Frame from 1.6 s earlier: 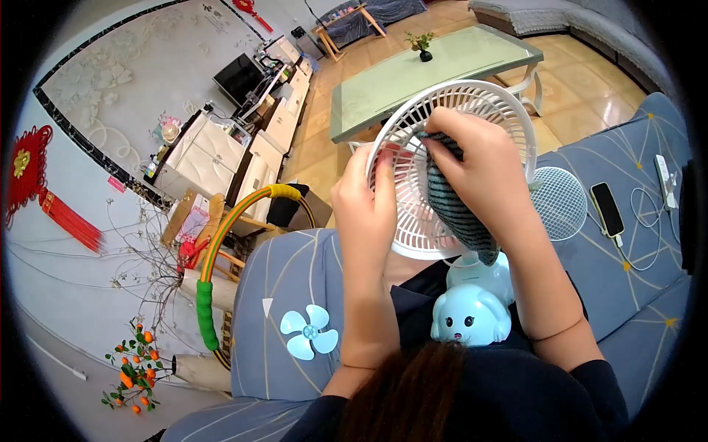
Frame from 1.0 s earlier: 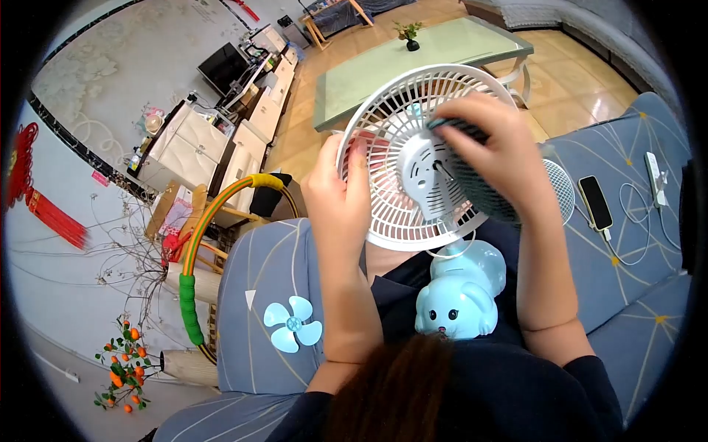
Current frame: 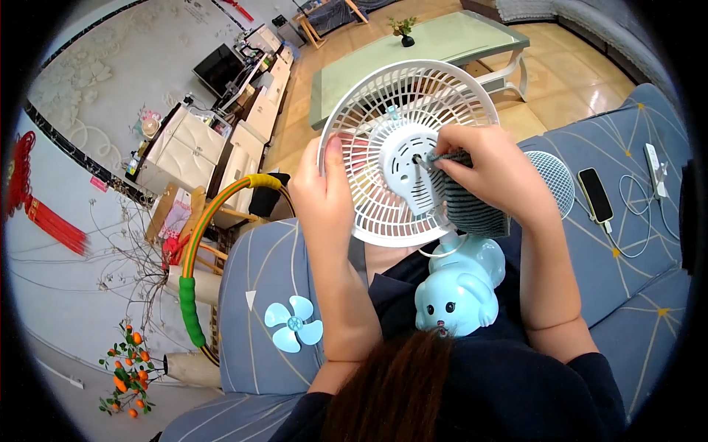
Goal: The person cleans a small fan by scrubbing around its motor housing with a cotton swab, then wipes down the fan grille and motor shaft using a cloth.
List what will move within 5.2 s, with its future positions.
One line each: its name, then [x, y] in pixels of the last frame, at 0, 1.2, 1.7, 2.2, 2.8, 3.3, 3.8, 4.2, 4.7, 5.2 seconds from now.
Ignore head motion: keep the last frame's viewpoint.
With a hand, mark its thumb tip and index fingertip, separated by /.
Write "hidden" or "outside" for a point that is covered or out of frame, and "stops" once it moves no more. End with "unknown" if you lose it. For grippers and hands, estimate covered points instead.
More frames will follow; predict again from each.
small white fan with blue puppy base: [416, 180] [409, 179] [409, 178] [407, 178] [403, 178] [401, 178] stops
green-gray striped cloth: [468, 200] [464, 210] [466, 211] [453, 206] [443, 207] [439, 207] [432, 211] [436, 210] [432, 211] [430, 214]
right hand: [442, 160]/[445, 147] [441, 159]/[442, 150] [442, 163]/[443, 157] [432, 160]/[434, 155] [422, 169]/[423, 164] [419, 168]/[426, 162] [412, 170]/[419, 164] [415, 163]/[423, 158] [411, 169]/[419, 162] [409, 178]/[418, 170]

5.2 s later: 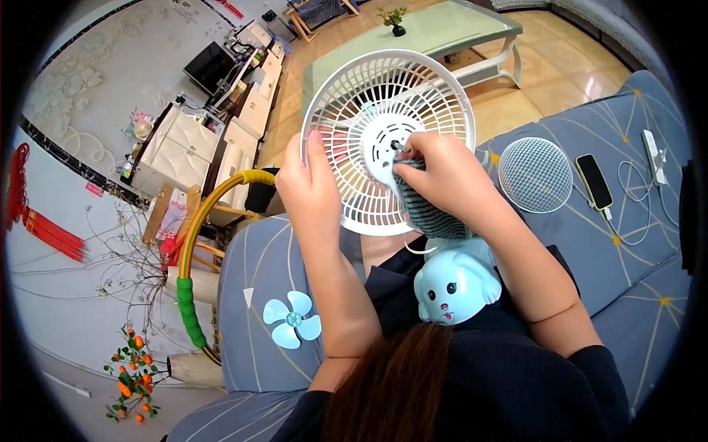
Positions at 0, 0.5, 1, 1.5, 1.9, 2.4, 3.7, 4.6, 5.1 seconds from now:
small white fan with blue puppy base: [387, 169] [386, 168] [387, 169] [386, 169] [385, 169] [387, 169] hidden [398, 159] [412, 157]
green-gray striped cloth: [425, 204] [425, 207] [426, 205] [424, 205] [425, 208] [427, 205] [437, 203] [439, 195] [434, 169]
right hand: [402, 167]/[410, 159] [403, 167]/[409, 162] [402, 168]/[410, 162] [399, 169]/[408, 162] [399, 171]/[408, 163] [401, 167]/[410, 160] [400, 154]/[419, 155] [409, 158]/[417, 145] [431, 168]/[429, 150]

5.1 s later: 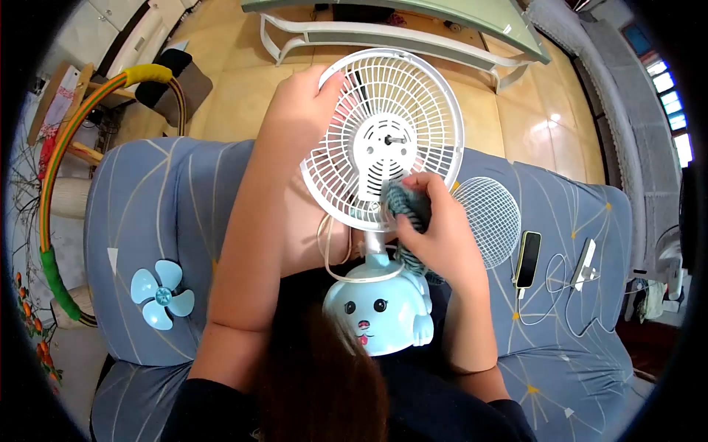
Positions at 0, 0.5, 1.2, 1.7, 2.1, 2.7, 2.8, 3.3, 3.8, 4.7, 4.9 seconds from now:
small white fan with blue puppy base: [382, 169] [382, 157] [377, 147] [388, 146] [402, 150] [403, 151] stops
green-gray striped cloth: [407, 215] [483, 155] [424, 167] [440, 179] [452, 184] [413, 188] [411, 195] [411, 198] [410, 192] stops
left hand: [339, 75]/[339, 85] [342, 80]/[340, 89] [338, 84]/[337, 78] [343, 76]/[344, 74] [364, 77]/[366, 77] [368, 75]/[369, 72] [370, 76]/[371, 72] [368, 78]/[368, 74] [367, 76]/[366, 71] [366, 79]/[364, 72] [364, 86]/[364, 73]
right hand: [404, 212]/[415, 182] [501, 144]/[501, 127] [417, 160]/[416, 148] [435, 172]/[435, 161] [448, 177]/[450, 164] [417, 207]/[413, 191] [413, 212]/[409, 197] [414, 213]/[410, 202] [415, 209]/[414, 198] stops

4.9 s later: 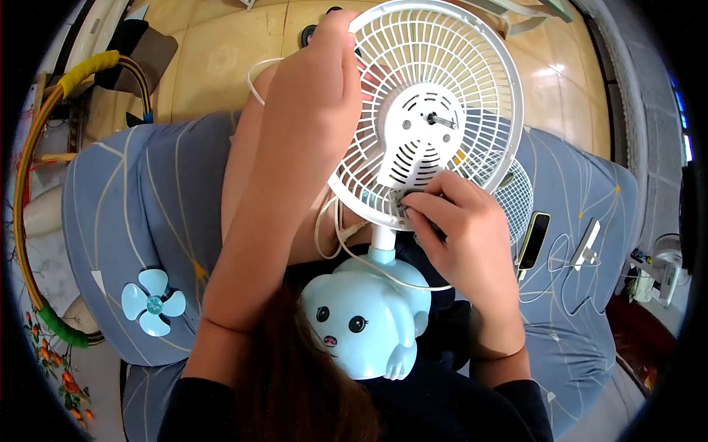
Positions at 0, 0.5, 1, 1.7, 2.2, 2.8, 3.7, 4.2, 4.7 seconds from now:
green-gray striped cloth: [412, 201] [413, 201] [415, 202] [453, 201] [436, 185] [457, 181] [456, 184] [456, 189] [473, 193]
left hand: [351, 46]/[350, 24] [344, 140]/[391, 95] [374, 172]/[395, 132] [366, 173]/[387, 126] [372, 166]/[391, 125] [378, 163]/[395, 127] [364, 177]/[397, 122] [374, 166]/[394, 127] [369, 167]/[396, 125]
right hand: [418, 217]/[419, 207] [423, 218]/[420, 206] [427, 215]/[423, 204] [449, 174]/[447, 160] [431, 167]/[434, 149] [453, 147]/[455, 134] [461, 146]/[465, 134] [457, 160]/[457, 143] [490, 168]/[498, 159]

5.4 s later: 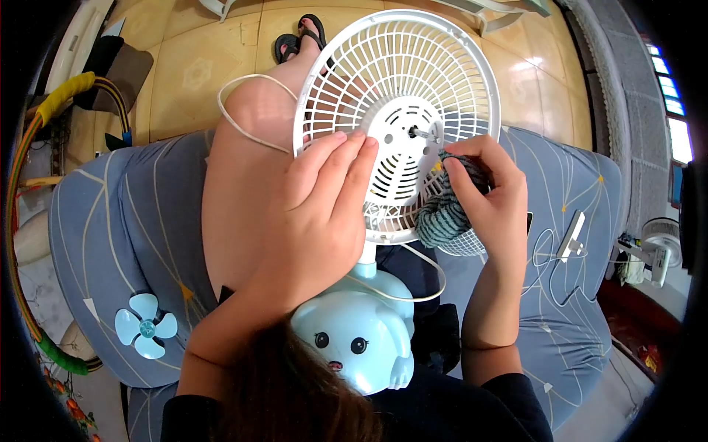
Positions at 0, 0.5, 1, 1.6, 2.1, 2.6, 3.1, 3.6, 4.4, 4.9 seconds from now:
green-gray striped cloth: [448, 206] [443, 197] [436, 205] [434, 205] [436, 208] [432, 207] [430, 213] [435, 215] [445, 205] [440, 205]
left hand: [343, 194]/[369, 146] [352, 187]/[369, 144] [353, 190]/[370, 145] [357, 189]/[370, 146] [371, 190]/[383, 151] [352, 201]/[385, 148] [371, 193]/[383, 154] [373, 197]/[384, 157] [362, 186]/[377, 150] [357, 188]/[375, 150]
right hand: [449, 166]/[450, 154] [443, 158]/[448, 145] [434, 161]/[435, 148] [436, 157]/[444, 151] [434, 155]/[446, 149] [437, 164]/[443, 151] [433, 160]/[447, 158] [437, 161]/[450, 160] [448, 157]/[454, 156] [440, 166]/[447, 161]

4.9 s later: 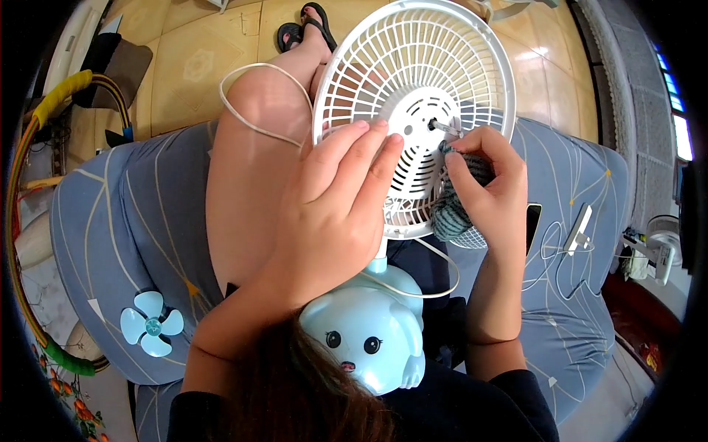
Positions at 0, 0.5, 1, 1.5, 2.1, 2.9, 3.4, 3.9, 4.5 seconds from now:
green-gray striped cloth: [455, 199] [456, 199] [452, 197] [455, 199] [445, 216] [411, 226] [422, 220] [451, 225] [434, 225]
left hand: [372, 182]/[391, 142] [357, 190]/[395, 139] [354, 193]/[396, 139] [357, 189]/[395, 138] [356, 188]/[396, 137] [371, 186]/[392, 143] [371, 185]/[395, 140] [361, 191]/[400, 142] [365, 183]/[393, 141]
right hand: [456, 158]/[463, 153] [456, 160]/[461, 151] [433, 183]/[441, 174] [442, 177]/[448, 166] [421, 210]/[427, 199] [397, 221]/[397, 204] [405, 216]/[405, 200] [435, 220]/[433, 206] [419, 222]/[422, 211]

